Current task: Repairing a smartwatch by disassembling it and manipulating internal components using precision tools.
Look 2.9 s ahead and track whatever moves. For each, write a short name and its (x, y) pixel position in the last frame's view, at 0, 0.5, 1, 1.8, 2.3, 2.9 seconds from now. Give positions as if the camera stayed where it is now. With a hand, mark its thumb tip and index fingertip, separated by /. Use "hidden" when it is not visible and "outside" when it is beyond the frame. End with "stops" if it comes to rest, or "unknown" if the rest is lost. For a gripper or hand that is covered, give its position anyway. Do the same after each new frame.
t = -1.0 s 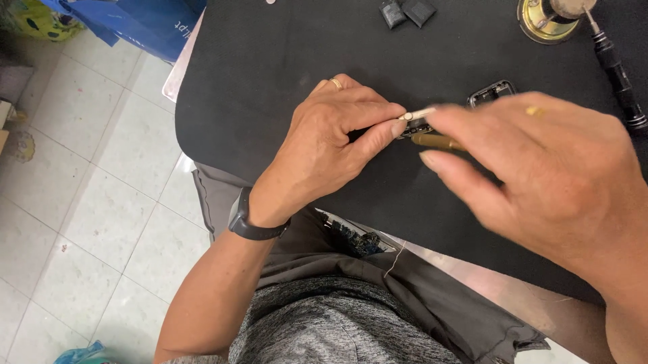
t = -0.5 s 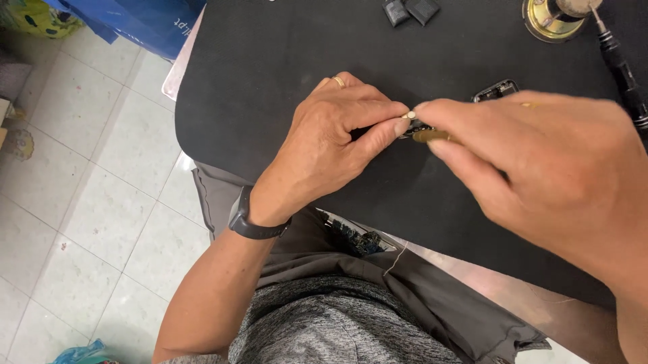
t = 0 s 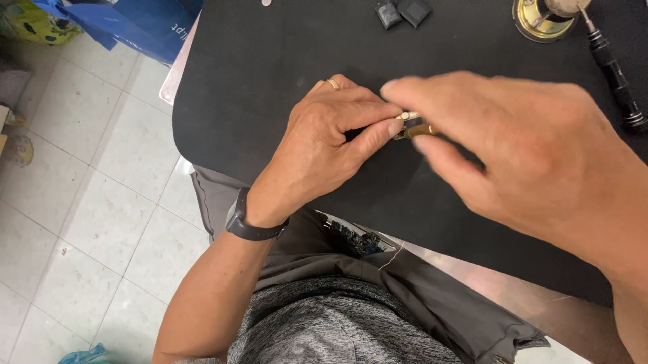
gold smartwatch case: (411, 122) (409, 122) (405, 125) (407, 127) (403, 134) (419, 130)
thin yellow-brown stick tool: (425, 129) (433, 130) (432, 131) (425, 130) (483, 141) (552, 155)
right hand: (425, 127)/(401, 101) (406, 122)/(397, 104) (427, 120)/(407, 115) (434, 118)/(407, 116) (418, 109)/(405, 113) (530, 143)/(549, 105)

